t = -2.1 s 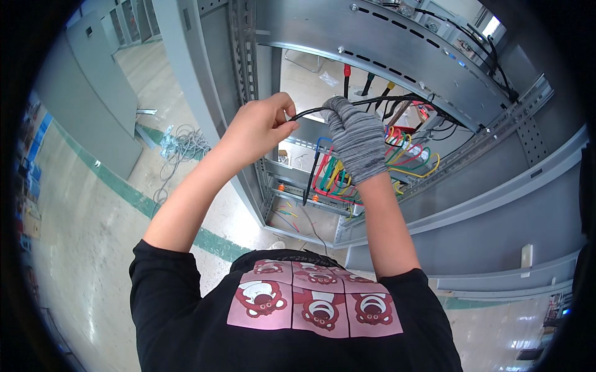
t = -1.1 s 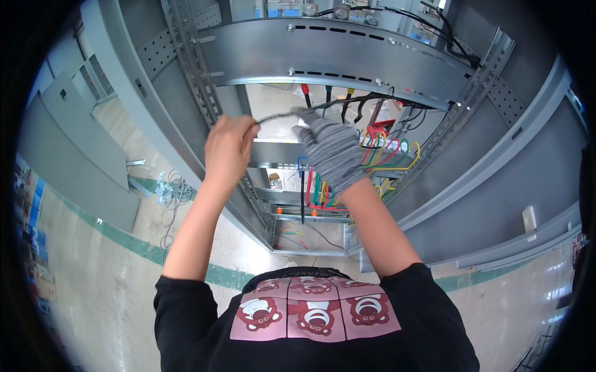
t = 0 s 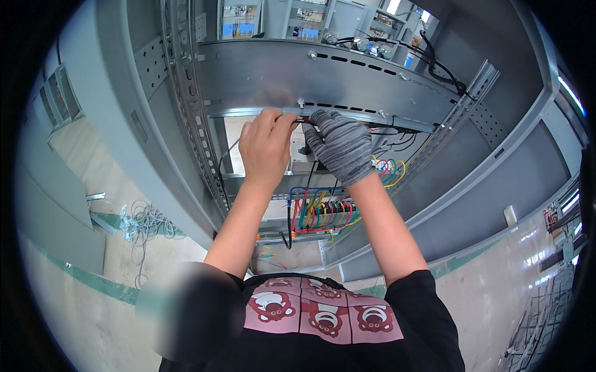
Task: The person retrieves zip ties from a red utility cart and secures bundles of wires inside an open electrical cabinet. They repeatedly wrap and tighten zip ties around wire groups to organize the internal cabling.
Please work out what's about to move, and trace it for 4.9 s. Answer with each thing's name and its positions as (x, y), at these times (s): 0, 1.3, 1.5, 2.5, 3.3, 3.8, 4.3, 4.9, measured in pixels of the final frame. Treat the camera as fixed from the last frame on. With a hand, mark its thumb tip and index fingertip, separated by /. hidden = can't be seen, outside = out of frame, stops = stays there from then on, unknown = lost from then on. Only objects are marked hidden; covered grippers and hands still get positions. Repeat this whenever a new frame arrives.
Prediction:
black sleeved wire bundle: (302, 119) (298, 124) (301, 141) (307, 146) (289, 118) (293, 120) stops
black zip tie: hidden hidden hidden (403, 184) (356, 106) (334, 99) (324, 95) (319, 104)
left hand: (294, 124)/(292, 118) (279, 150)/(276, 132) (266, 170)/(264, 163) (318, 164)/(315, 153) (312, 117)/(313, 112) (319, 120)/(316, 114) (321, 120)/(307, 111) (319, 120)/(303, 109)
right hand: (310, 127)/(316, 118) (334, 145)/(333, 135) (344, 159)/(344, 151) (425, 183)/(428, 167) (389, 119)/(382, 111) (374, 112)/(361, 100) (359, 123)/(344, 105) (354, 126)/(330, 110)

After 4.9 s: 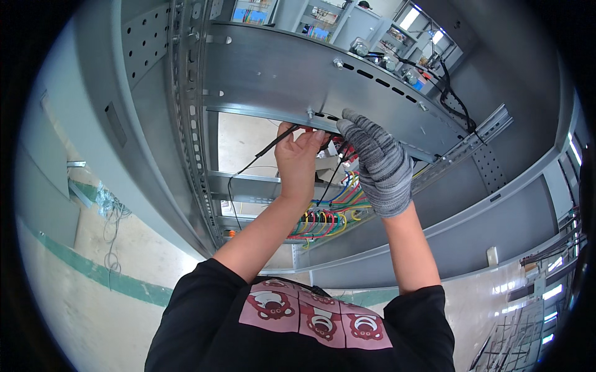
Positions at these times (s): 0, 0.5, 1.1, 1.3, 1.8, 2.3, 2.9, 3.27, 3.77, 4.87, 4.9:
black sleeved wire bundle: (297, 126) (294, 125) (300, 145) (316, 139) (331, 139) (317, 134) (300, 129) (299, 127) (290, 127) (279, 122) (283, 124)
black zip tie: (330, 117) (317, 116) (316, 141) (313, 145) (329, 133) (326, 128) (314, 132) stops
left hand: (322, 132)/(307, 116) (316, 129)/(306, 117) (308, 164)/(306, 173) (313, 157)/(309, 161) (320, 139)/(320, 136) (323, 141)/(322, 136) (301, 142)/(303, 135) (293, 127)/(294, 127) (284, 149)/(279, 144) (323, 132)/(322, 127) (324, 132)/(324, 127)
right hand: (360, 148)/(340, 126) (339, 127)/(325, 109) (329, 126)/(327, 118) (334, 123)/(337, 115) (346, 125)/(345, 117) (339, 136)/(341, 127) (318, 168)/(316, 156) (310, 169)/(309, 161) (324, 133)/(315, 143) (356, 143)/(347, 143) (358, 143)/(349, 143)

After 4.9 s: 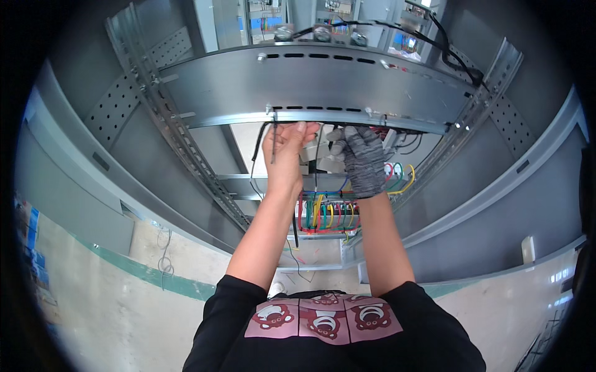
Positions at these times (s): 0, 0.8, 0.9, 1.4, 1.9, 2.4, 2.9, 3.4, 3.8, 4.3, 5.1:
black sleeved wire bundle: (268, 123) (255, 124) (260, 124) (261, 124) (258, 124) (262, 124) (250, 125) (259, 125) (261, 125) (264, 124) (268, 125)
black zip tie: (275, 128) (269, 121) (266, 118) (291, 119) (283, 118) (286, 117) (283, 117) (287, 115) (283, 117) stops
left hand: (303, 122)/(305, 118) (292, 124)/(292, 113) (288, 123)/(292, 114) (295, 136)/(298, 123) (300, 130)/(294, 121) (295, 124)/(295, 118) (285, 121)/(284, 112) (281, 122)/(281, 114) (288, 124)/(292, 119) (285, 124)/(287, 120) (288, 182)/(287, 170)
right hand: (348, 126)/(339, 128) (285, 134)/(289, 138) (280, 130)/(283, 134) (309, 133)/(313, 136) (303, 137)/(313, 130) (302, 151)/(306, 139) (296, 130)/(297, 132) (292, 121)/(293, 125) (350, 127)/(355, 120) (386, 47)/(396, 43) (396, 78)/(396, 59)

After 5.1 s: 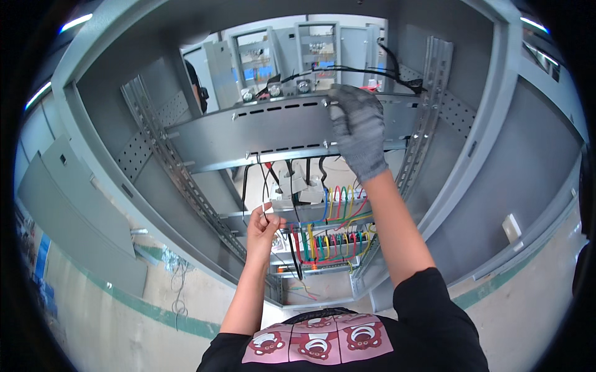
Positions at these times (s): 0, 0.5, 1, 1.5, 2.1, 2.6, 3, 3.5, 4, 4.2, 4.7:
black wire with white label: (292, 195) (292, 195) (315, 206) (356, 223) (371, 158) (364, 167) (360, 183) (328, 182) (294, 196) (297, 190) (301, 185)
second black wire with white label: (264, 200) (264, 219) (271, 219) (268, 200) stops
left hand: (274, 216)/(274, 206) (275, 240)/(280, 240) (265, 267)/(268, 266) (286, 262)/(285, 249) (328, 232)/(329, 219) (329, 217)/(333, 208) (324, 236)/(332, 225) (318, 211)/(315, 191) (311, 206)/(312, 209) (310, 202)/(312, 202) (284, 218)/(278, 209)
right hand: (337, 111)/(333, 96) (329, 234)/(328, 228) (308, 251)/(312, 247) (373, 257)/(370, 257) (386, 209)/(380, 213) (375, 217)/(371, 216) (371, 236)/(368, 236) (329, 185)/(327, 176) (322, 163)/(322, 165) (314, 161)/(316, 164) (319, 155)/(323, 155)

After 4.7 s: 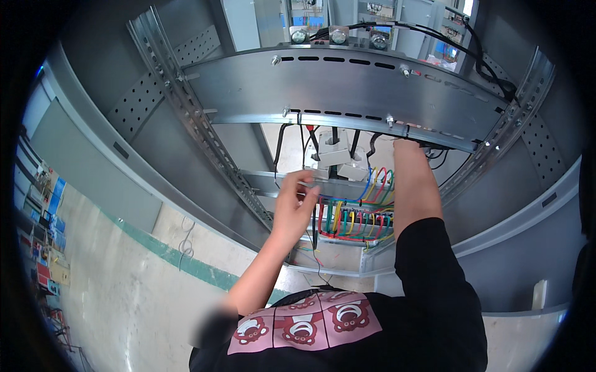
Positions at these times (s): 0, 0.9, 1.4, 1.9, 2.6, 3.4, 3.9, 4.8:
black wire with white label: (343, 153) (355, 145) (359, 144) (351, 143) (347, 176) (346, 198) (338, 275) (390, 209)
left hand: (317, 189)/(312, 178) (346, 133)/(351, 131) (352, 129)/(356, 132) (345, 129)/(348, 130) (343, 154)/(349, 151) (341, 176)/(356, 180) (300, 202)/(311, 208) (336, 136)/(343, 143)
right hand: (368, 122)/(371, 123) (370, 128)/(377, 119) (373, 119)/(369, 124) (396, 160)/(397, 151) (363, 180)/(365, 162) (345, 216)/(344, 201) (364, 244)/(354, 224) (365, 118)/(365, 117)

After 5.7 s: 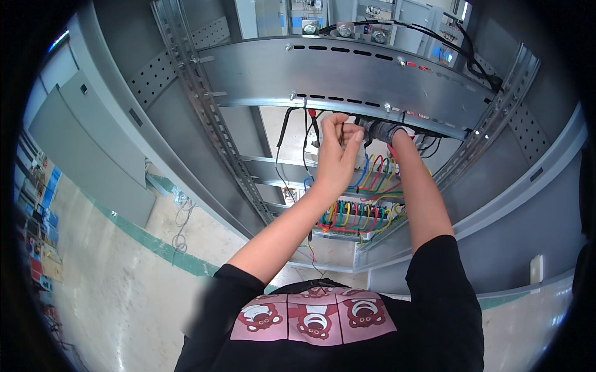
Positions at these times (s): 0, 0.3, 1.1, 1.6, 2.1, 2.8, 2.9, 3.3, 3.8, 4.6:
black wire with white label: (350, 129) (350, 124) (373, 123) (357, 135) hidden hidden hidden hidden hidden hidden
second black wire with white label: (304, 153) (304, 153) (285, 134) (301, 153) (333, 142) (307, 131) (309, 131) (311, 135) (315, 126) (319, 139)
left hand: (357, 135)/(345, 121) (304, 175)/(297, 162) (306, 137)/(309, 130) (305, 156)/(297, 141) (321, 130)/(314, 114) (292, 160)/(293, 150) (293, 165)/(293, 152) (324, 147)/(326, 145) (323, 134)/(324, 124) (296, 186)/(294, 185)
right hand: (372, 120)/(376, 115) (383, 121)/(389, 116) (371, 119)/(375, 115) (379, 138)/(382, 128) (340, 159)/(340, 149) (318, 112)/(316, 113) (318, 111)/(316, 111) (314, 121)/(316, 122) (324, 137)/(325, 126) (315, 186)/(319, 172)

